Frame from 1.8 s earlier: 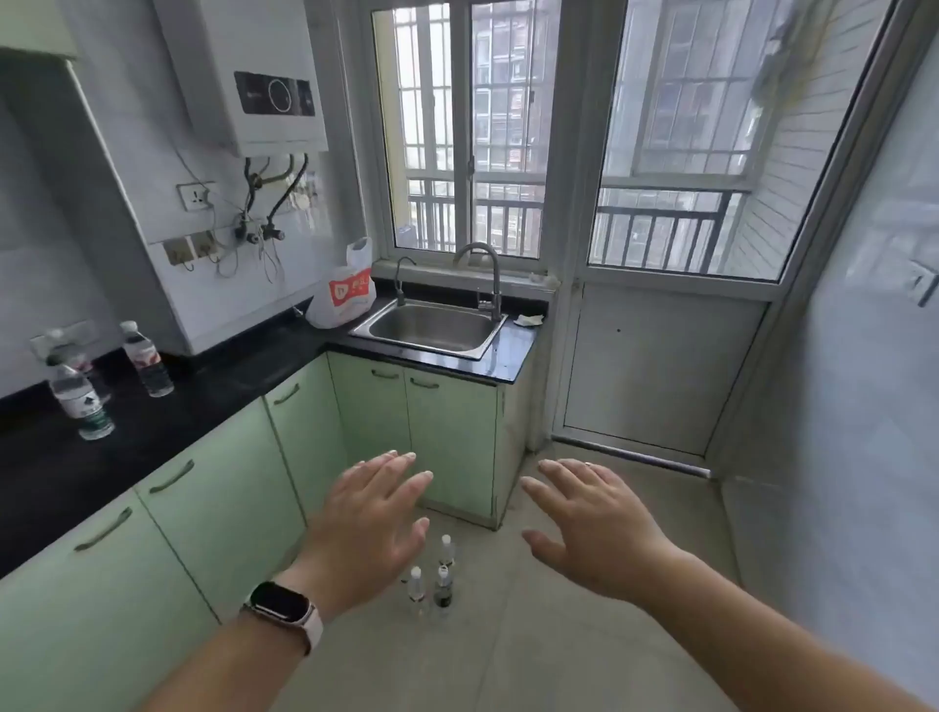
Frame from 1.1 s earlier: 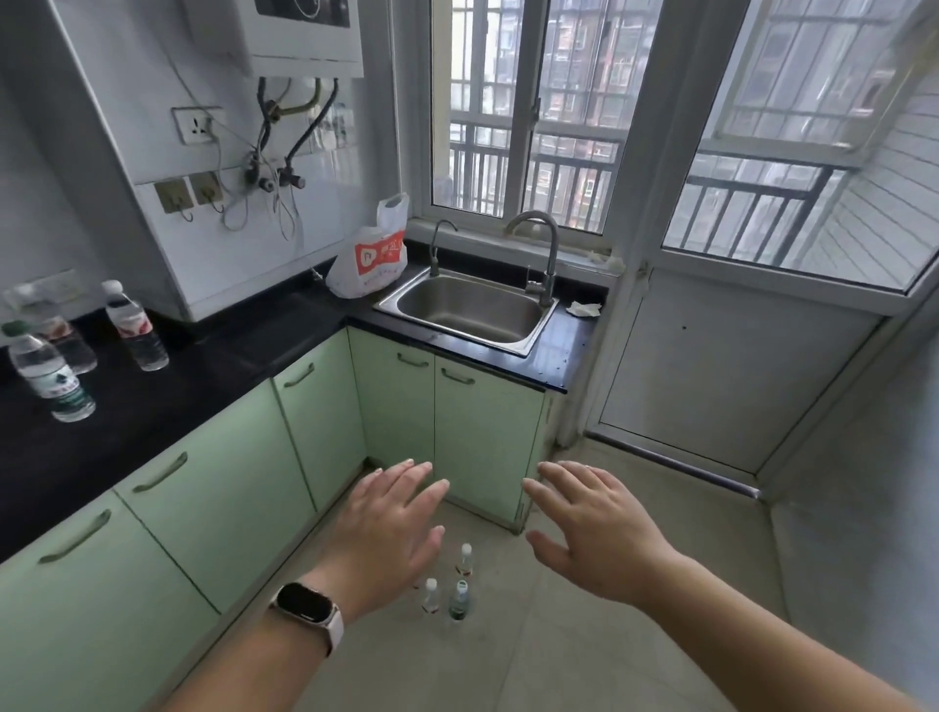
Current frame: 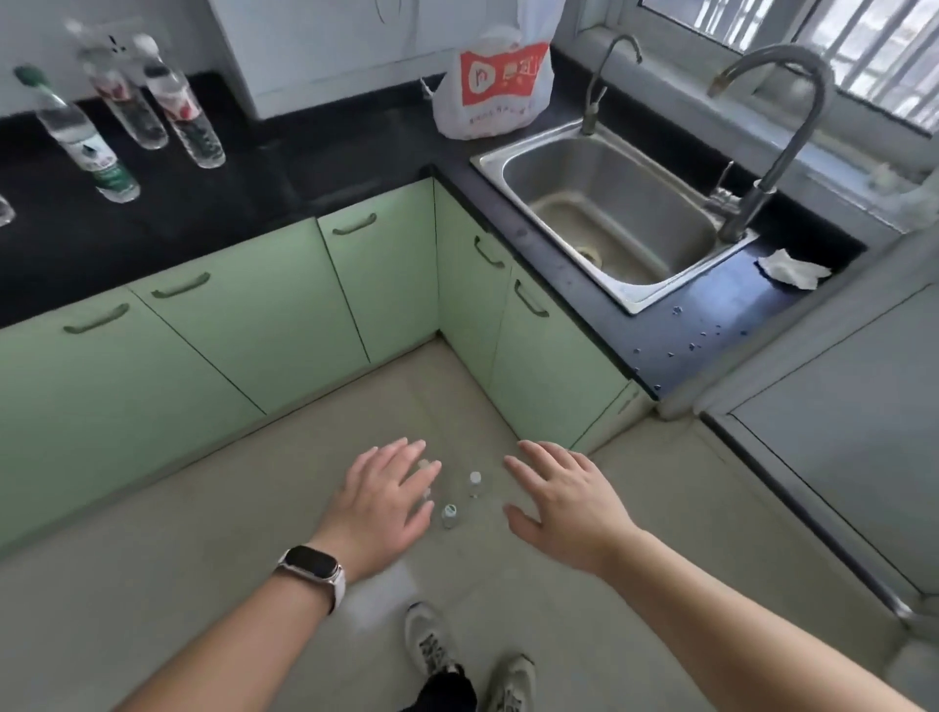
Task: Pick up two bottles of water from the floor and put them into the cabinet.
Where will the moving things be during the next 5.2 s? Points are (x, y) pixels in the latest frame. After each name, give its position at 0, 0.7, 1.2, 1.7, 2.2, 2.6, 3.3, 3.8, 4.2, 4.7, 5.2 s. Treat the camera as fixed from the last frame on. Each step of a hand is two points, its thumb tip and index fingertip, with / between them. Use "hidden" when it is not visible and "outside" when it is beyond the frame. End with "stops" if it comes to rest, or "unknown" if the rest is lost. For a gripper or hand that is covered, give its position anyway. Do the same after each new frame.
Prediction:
water bottle with dark green label and white-green cap: (449, 517) (449, 517) (449, 517) (449, 517) (451, 515) (445, 502) (295, 513) outside outside outside outside
water bottle with red-white label and white cap: (474, 486) (474, 486) (474, 486) (474, 486) (474, 485) (471, 472) (362, 445) (67, 549) outside outside outside
left hand: (424, 506)/(426, 475) (415, 472)/(410, 463) (459, 505)/(437, 495) (465, 522)/(436, 513) (462, 513)/(442, 506) (457, 501)/(438, 492) (320, 511)/(274, 498) (7, 659)/outside outside outside outside
right hand: (509, 511)/(513, 469) (481, 458)/(483, 438) (485, 474)/(484, 451) (474, 498)/(475, 467) (472, 499)/(473, 473) (469, 488)/(469, 459) (365, 468)/(352, 420) (54, 594)/(57, 525) outside outside outside

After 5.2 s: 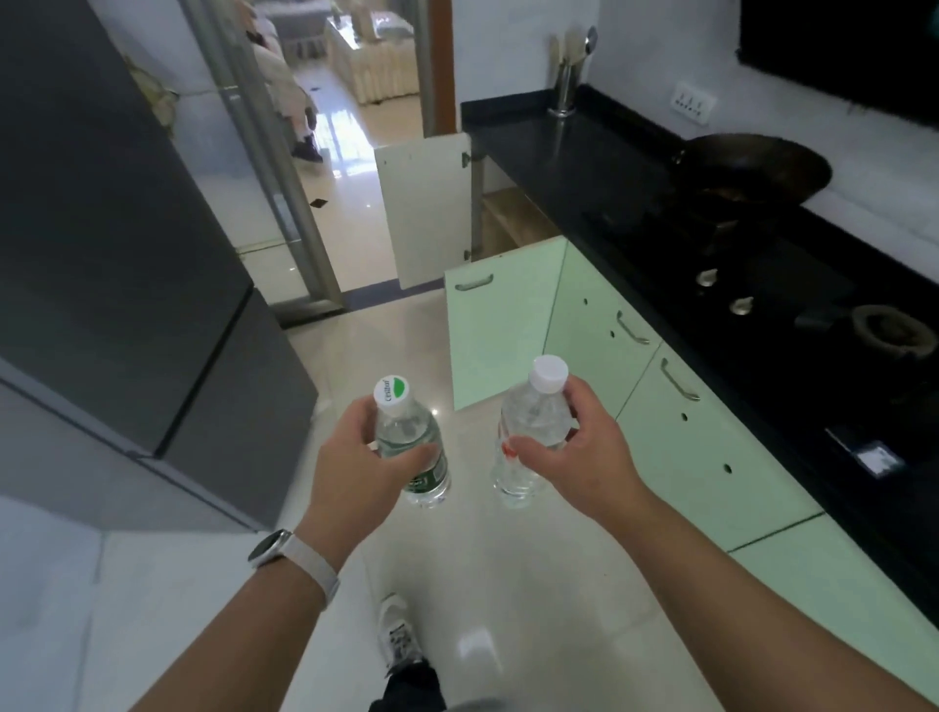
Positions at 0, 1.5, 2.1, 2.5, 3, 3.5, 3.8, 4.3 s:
water bottle with dark green label and white-green cap: (411, 443) (359, 119) (362, 94) (402, 98) (449, 105) (476, 141) (486, 177) (493, 236)
water bottle with red-white label and white cap: (530, 430) (426, 131) (402, 103) (430, 111) (476, 136) (494, 164) (497, 200) (504, 253)
left hand: (431, 451)/(402, 409) (374, 154)/(362, 138) (384, 128)/(384, 117) (418, 132)/(422, 122) (456, 142)/(461, 131) (475, 177)/(483, 170) (487, 209)/(498, 202) (502, 258)/(512, 247)
right hand: (508, 443)/(535, 387) (421, 145)/(437, 124) (404, 122)/(424, 105) (432, 131)/(452, 120) (472, 153)/(495, 153) (487, 184)/(511, 187) (495, 218)/(514, 219) (507, 265)/(524, 262)

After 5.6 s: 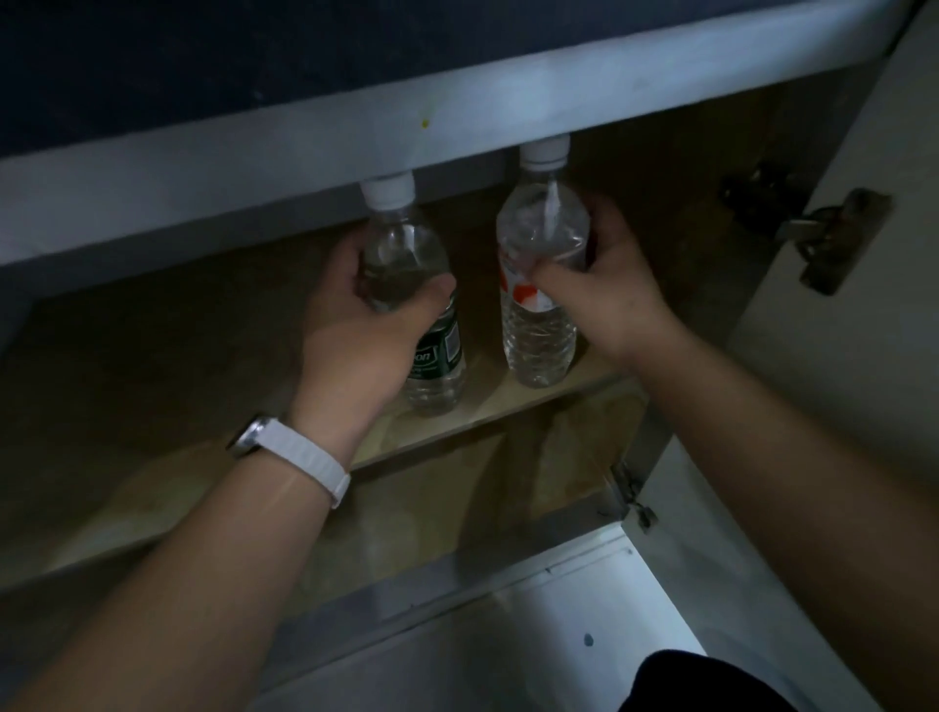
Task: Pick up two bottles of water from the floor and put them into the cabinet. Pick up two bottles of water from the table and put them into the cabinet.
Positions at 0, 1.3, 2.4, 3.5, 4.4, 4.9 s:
water bottle with dark green label and white-green cap: (412, 298) (305, 283) (307, 301) hidden hidden hidden
water bottle with red-white label and white cap: (540, 267) (419, 249) (418, 269) hidden hidden hidden
left hand: (445, 275)/(399, 229) (363, 325)/(303, 281) (393, 532)/(389, 443) unknown
right hand: (516, 259)/(551, 197) (412, 309)/(435, 255) (531, 484)/(548, 423) unknown

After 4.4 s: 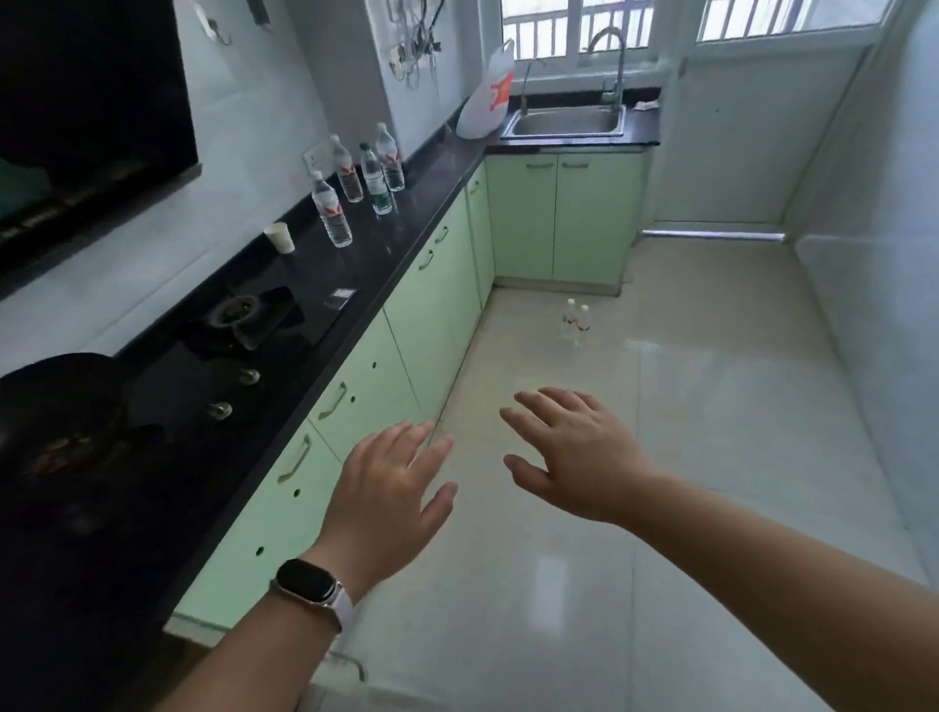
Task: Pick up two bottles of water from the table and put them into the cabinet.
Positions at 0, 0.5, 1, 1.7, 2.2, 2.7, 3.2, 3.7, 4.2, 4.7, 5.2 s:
water bottle with green cap and white-green label: (376, 181) (376, 181) (376, 181) (376, 181) (376, 181) (376, 181) (376, 181) (374, 180) (375, 189) (368, 188) (353, 188)
left hand: (446, 485)/(441, 445) (506, 356)/(505, 333) (476, 246)/(478, 233) (486, 174)/(477, 171) (428, 172)/(416, 172) (377, 175)/(367, 176) (349, 187)/(338, 194) (341, 187)/(326, 186) (339, 194)/(318, 199) (345, 194)/(326, 194) (357, 183)/(337, 194)
right hand: (511, 459)/(516, 418) (574, 346)/(583, 323) (524, 232)/(536, 221) (523, 157)/(521, 153) (463, 149)/(457, 147) (408, 148)/(405, 146) (384, 159)/(379, 151) (374, 162)/(365, 152) (373, 173)/(366, 166) (365, 172)/(359, 166) (357, 167)/(344, 164)

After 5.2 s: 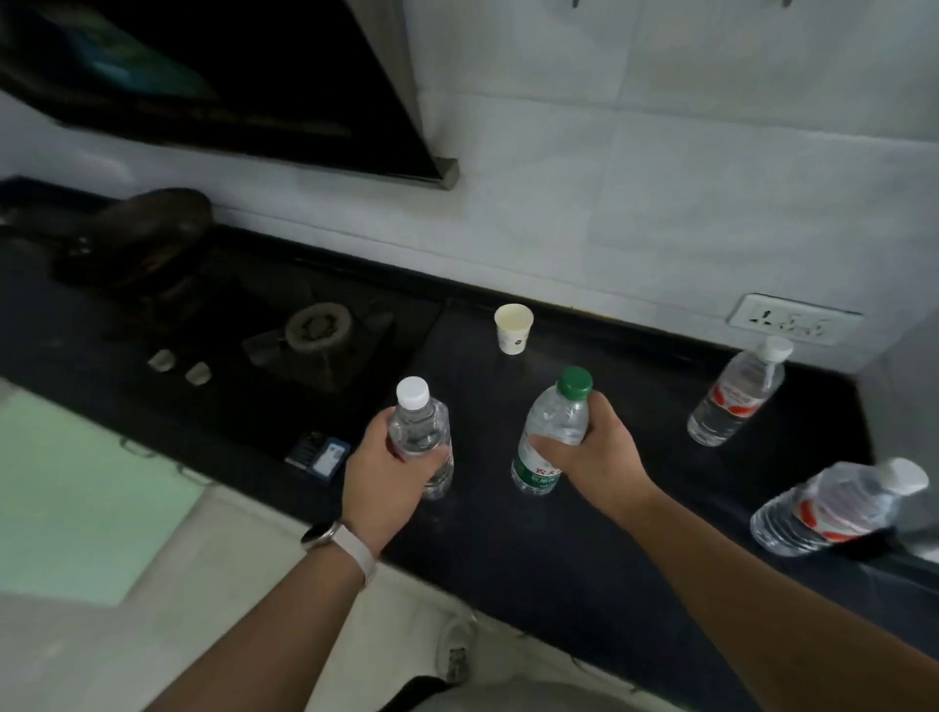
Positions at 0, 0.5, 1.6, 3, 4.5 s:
water bottle with red-white label and white cap: (421, 437) (219, 607) outside outside outside
water bottle with green cap and white-green label: (550, 433) (361, 532) outside outside outside
left hand: (450, 451)/(414, 412) (246, 628)/(184, 605) outside outside outside
right hand: (534, 437)/(557, 403) (329, 580)/(339, 512) outside outside outside

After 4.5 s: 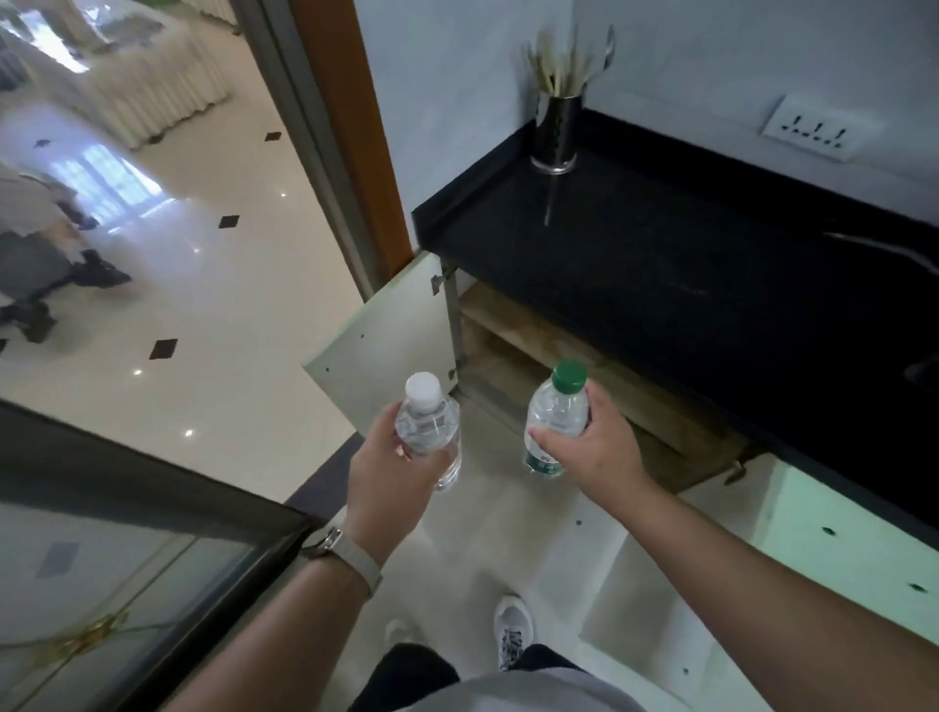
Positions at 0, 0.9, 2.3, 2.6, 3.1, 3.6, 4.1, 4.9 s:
water bottle with red-white label and white cap: (430, 430) (427, 308) (496, 361) (504, 333) (523, 312) (527, 311) (531, 301) (541, 280)
water bottle with green cap and white-green label: (556, 420) (507, 346) (544, 378) (551, 354) (567, 326) (571, 323) (575, 312) (583, 284)
left hand: (454, 445)/(425, 407) (434, 326)/(429, 297) (504, 371)/(499, 351) (512, 341)/(508, 323) (534, 313)/(527, 296) (537, 326)/(526, 303) (533, 332)/(524, 309) (542, 311)/(531, 286)
right hand: (531, 431)/(554, 394) (485, 347)/(520, 332) (533, 378)/(549, 365) (540, 352)/(555, 340) (556, 318)/(574, 308) (551, 337)/(576, 322) (551, 337)/(573, 328) (561, 307)/(580, 296)

